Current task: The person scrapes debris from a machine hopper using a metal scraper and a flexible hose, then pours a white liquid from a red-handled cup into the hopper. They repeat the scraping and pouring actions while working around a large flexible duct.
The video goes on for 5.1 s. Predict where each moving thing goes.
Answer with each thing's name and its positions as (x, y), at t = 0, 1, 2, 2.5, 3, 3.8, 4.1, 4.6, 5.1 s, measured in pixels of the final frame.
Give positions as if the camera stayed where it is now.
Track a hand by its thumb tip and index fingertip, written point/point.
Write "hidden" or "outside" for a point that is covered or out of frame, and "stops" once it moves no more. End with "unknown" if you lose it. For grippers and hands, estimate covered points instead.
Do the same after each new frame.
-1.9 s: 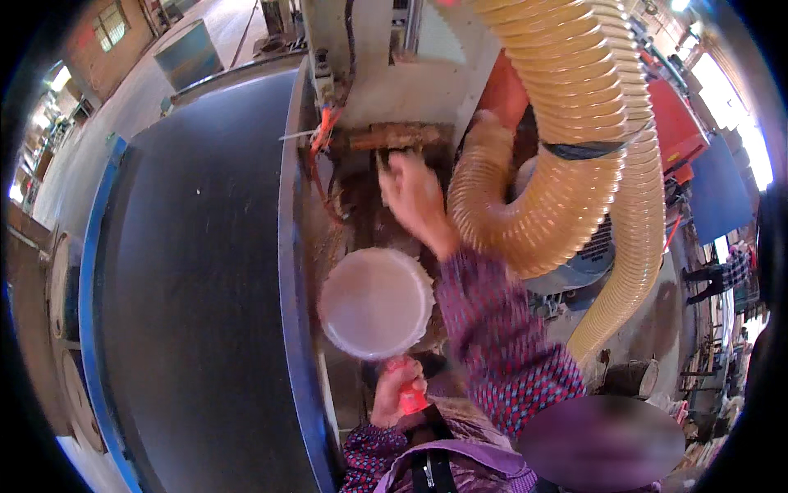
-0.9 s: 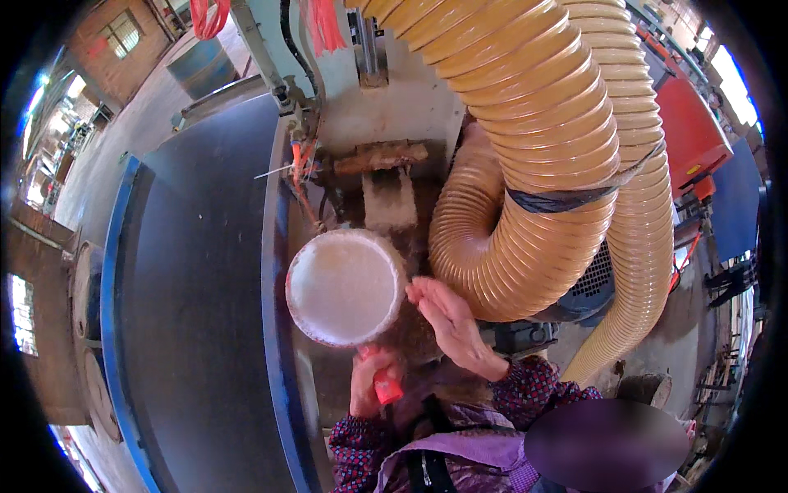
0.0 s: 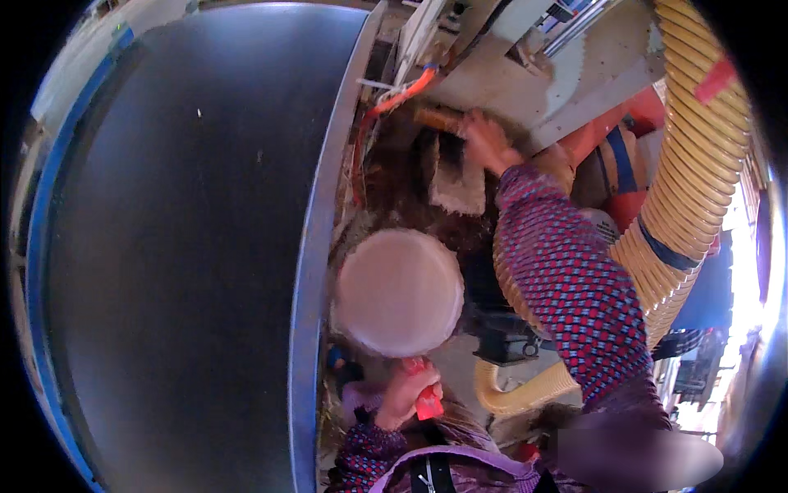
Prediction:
red plastic scoop with handle: (398, 293) (396, 320) (393, 333) (377, 357) (401, 341) (389, 327) (393, 320) (388, 326) (383, 328)
crusty wooden blocks: (451, 122) (479, 117) (473, 146) (289, 222) (287, 232) stops
left hand: (440, 377)/(434, 372) (438, 393)/(426, 394) (432, 407)/(428, 404) (423, 409)/(417, 406) (428, 411)/(422, 410) (425, 402)/(417, 398) (426, 396)/(418, 393) (422, 399)/(416, 394) (419, 404)/(416, 397)
right hand: (479, 141)/(477, 122) (493, 140)/(490, 110) (504, 198)/(510, 179) (276, 253)/(276, 212) (506, 133)/(518, 138) (500, 146)/(498, 147) (505, 153)/(501, 151) (501, 156)/(503, 157) (504, 147)/(499, 144)

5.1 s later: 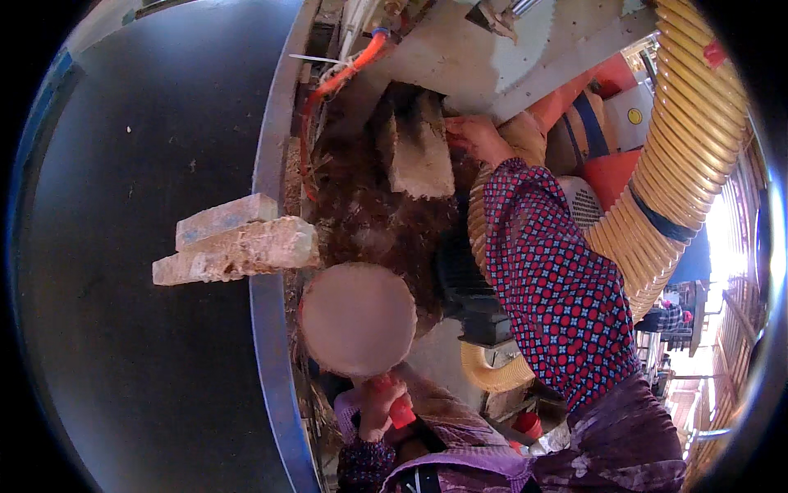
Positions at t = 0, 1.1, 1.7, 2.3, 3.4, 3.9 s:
red plastic scoop with handle: (357, 319) (391, 289) (398, 280) (400, 280) (373, 284) (362, 283)
left hand: (406, 390)/(401, 383) (380, 335)/(375, 330) (418, 326)/(414, 321) (421, 329)/(417, 325) (396, 339)/(394, 333) (389, 353)/(384, 350)
right hand: (456, 122)/(451, 120) (449, 109)/(446, 105) (454, 109)/(451, 106) (463, 115)/(459, 112) (457, 124)/(455, 119) (454, 268)/(451, 254)

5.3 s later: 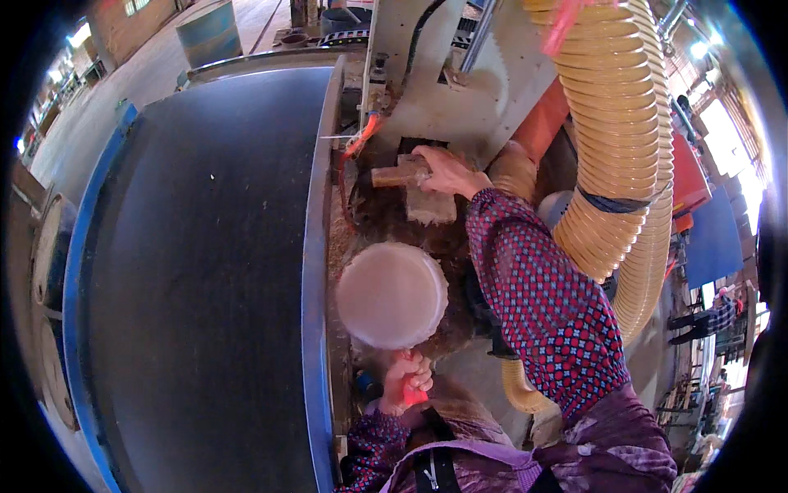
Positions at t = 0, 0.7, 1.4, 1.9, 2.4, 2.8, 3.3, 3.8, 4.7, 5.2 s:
red plastic scoop with handle: (392, 296) (373, 296) (367, 292) (372, 296) (369, 292) (369, 298) (371, 289) (370, 291) (373, 288) (369, 272)
left hand: (409, 362)/(406, 362) (402, 357)/(400, 359) (401, 351)/(397, 352) (397, 354)/(398, 353) (398, 349)/(392, 350) (397, 356)/(393, 355) (400, 347)/(395, 349) (393, 353)/(393, 351) (396, 355)/(392, 357) (376, 338)/(377, 340)
right hand: (418, 185)/(411, 152) (421, 172)/(413, 147) (416, 173)/(410, 156) (416, 174)/(408, 156) (418, 172)/(412, 154) (418, 170)/(410, 150) (415, 175)/(410, 155) (416, 167)/(418, 145) (425, 166)/(421, 155) (418, 174)/(429, 162)

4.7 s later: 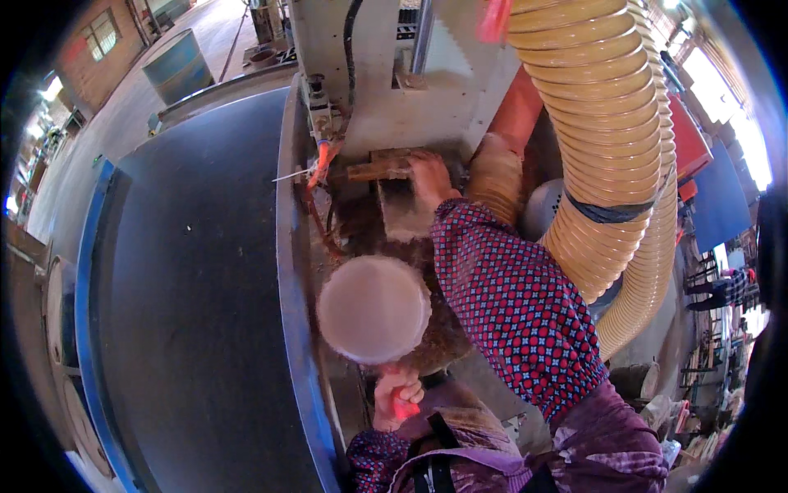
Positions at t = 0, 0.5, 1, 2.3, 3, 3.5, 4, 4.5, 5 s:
red plastic scoop with handle: (373, 311) (364, 298) (367, 276) (341, 274) (395, 350) (398, 369) (420, 324) (428, 312) (422, 314)
left hand: (403, 376)/(400, 378) (379, 365)/(380, 366) (393, 342)/(399, 341) (389, 342)/(396, 333) (426, 377)/(431, 382) (417, 413)/(419, 410) (434, 367)/(434, 366) (442, 352)/(443, 350) (443, 352)/(440, 351)
right hand: (415, 170)/(409, 159) (404, 185)/(414, 169) (422, 342)/(402, 339) (379, 365)/(366, 348) (443, 425)/(428, 398) (490, 412)/(485, 404) (486, 388)/(483, 384) (476, 390)/(472, 385) (478, 391)/(475, 384)

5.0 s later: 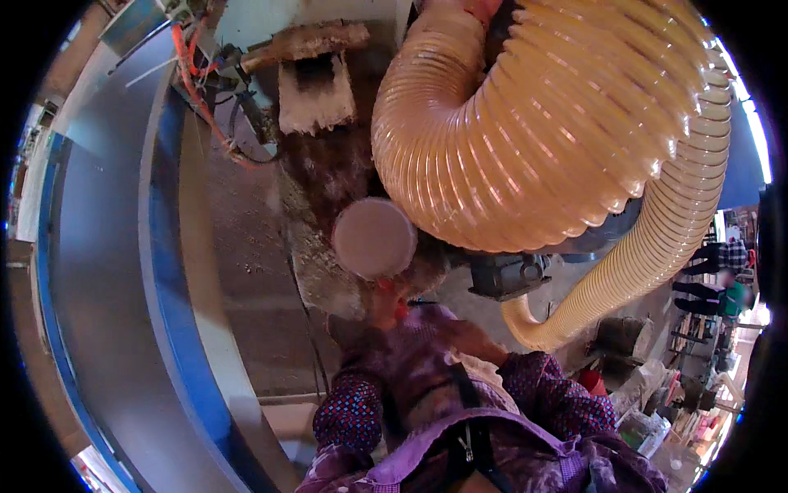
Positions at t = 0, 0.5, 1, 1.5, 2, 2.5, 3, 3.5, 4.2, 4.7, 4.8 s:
red plastic scoop with handle: (374, 239) (358, 262) (261, 214) (228, 122) (231, 95) (238, 93) stops
left hand: (401, 287)/(398, 286) (395, 324)/(392, 330) (317, 311)/(330, 307) (292, 234)/(292, 219) (280, 178)/(291, 172) (281, 165)/(291, 156) (299, 165)/(296, 167) (298, 172)/(295, 165) (295, 165)/(293, 166) (285, 151)/(299, 159) (286, 141)/(303, 151)
right hand: (440, 340)/(438, 330) (430, 341)/(423, 331) (304, 315)/(303, 298) (256, 202)/(257, 218) (266, 162)/(254, 175) (268, 172)/(268, 170) (271, 177)/(269, 172) (269, 175)/(270, 167) (268, 180)/(270, 161) (282, 167)/(266, 166) (290, 167)/(274, 163)

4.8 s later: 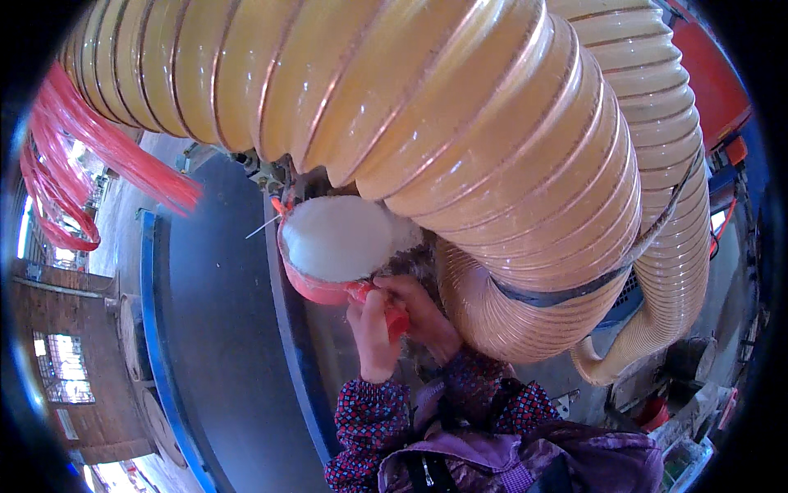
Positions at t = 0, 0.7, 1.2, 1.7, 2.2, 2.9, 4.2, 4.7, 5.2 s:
red plastic scoop with handle: (336, 245) (340, 236) (337, 237) (339, 236) (339, 239) (337, 241) (340, 234) stops
left hand: (378, 291)/(390, 296) (399, 286)/(398, 284) (388, 282)/(391, 281) (387, 281)/(390, 280) (395, 288)/(393, 281) (386, 284)/(390, 285) (390, 282)/(392, 281) (390, 282)/(397, 282) (395, 285)/(401, 283)
right hand: (382, 291)/(371, 289) (387, 295)/(380, 282) (384, 293)/(375, 284) (387, 281)/(369, 282) (379, 309)/(381, 287) (378, 314)/(380, 291) (384, 305)/(381, 283) (397, 283)/(379, 277) (392, 301)/(383, 278)

